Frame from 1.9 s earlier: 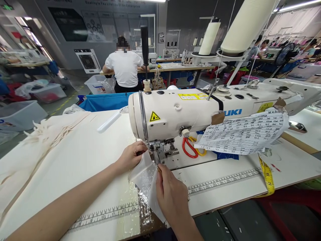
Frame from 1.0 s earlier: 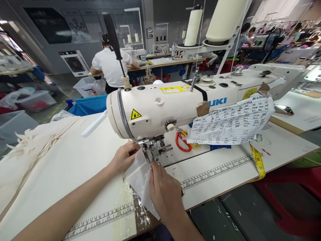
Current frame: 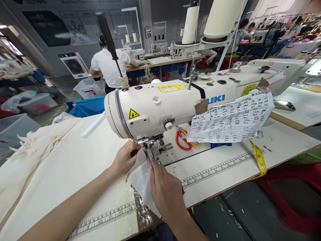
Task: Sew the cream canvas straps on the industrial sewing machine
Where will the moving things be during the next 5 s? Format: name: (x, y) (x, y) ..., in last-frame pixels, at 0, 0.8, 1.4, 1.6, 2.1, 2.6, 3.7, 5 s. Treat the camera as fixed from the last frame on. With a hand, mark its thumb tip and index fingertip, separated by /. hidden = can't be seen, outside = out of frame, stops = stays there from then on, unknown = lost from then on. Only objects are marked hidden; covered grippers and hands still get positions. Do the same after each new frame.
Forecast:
sheer white fabric piece: (141, 178) (147, 202) (152, 206) (152, 202) (149, 195) (147, 186) (147, 173) (135, 150)
wooden-handled awl: (151, 165) (160, 202) (164, 199) (164, 196) (158, 189) (154, 185) (164, 184) (175, 182)
left hand: (141, 149)/(141, 152) (140, 161)/(147, 157) (143, 171)/(149, 157) (144, 170)/(149, 155) (146, 176)/(149, 160) (147, 175)/(149, 162) (145, 173)/(148, 161) (148, 177)/(150, 161)
right hand: (156, 170)/(152, 162) (163, 208)/(160, 195) (166, 210)/(163, 194) (166, 204)/(162, 191) (159, 197)/(156, 186) (153, 189)/(153, 181) (161, 189)/(162, 181) (168, 188)/(173, 175)

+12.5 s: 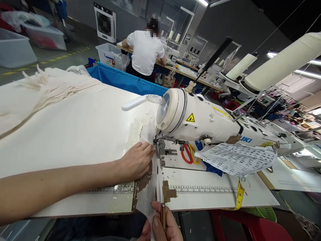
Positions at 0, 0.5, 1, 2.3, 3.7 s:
sheer white fabric piece: (148, 187) (149, 181) (150, 173) (149, 158) (150, 149)
wooden-handled awl: hidden hidden hidden (161, 183) (160, 162)
left hand: (150, 162)/(153, 153) (150, 158)/(154, 148) (150, 165)/(155, 157) (151, 145)/(151, 147) (155, 143)/(151, 147)

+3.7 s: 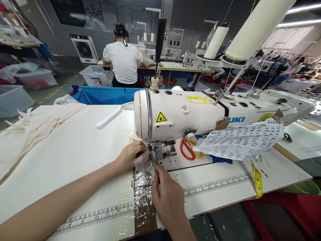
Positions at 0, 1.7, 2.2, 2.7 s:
sheer white fabric piece: (143, 159) (151, 181) (158, 198) (155, 206)
wooden-handled awl: (155, 171) hidden hidden (173, 204)
left hand: (147, 151)/(146, 155) (143, 172)/(151, 163) (139, 165)/(152, 158) (144, 162)/(151, 158)

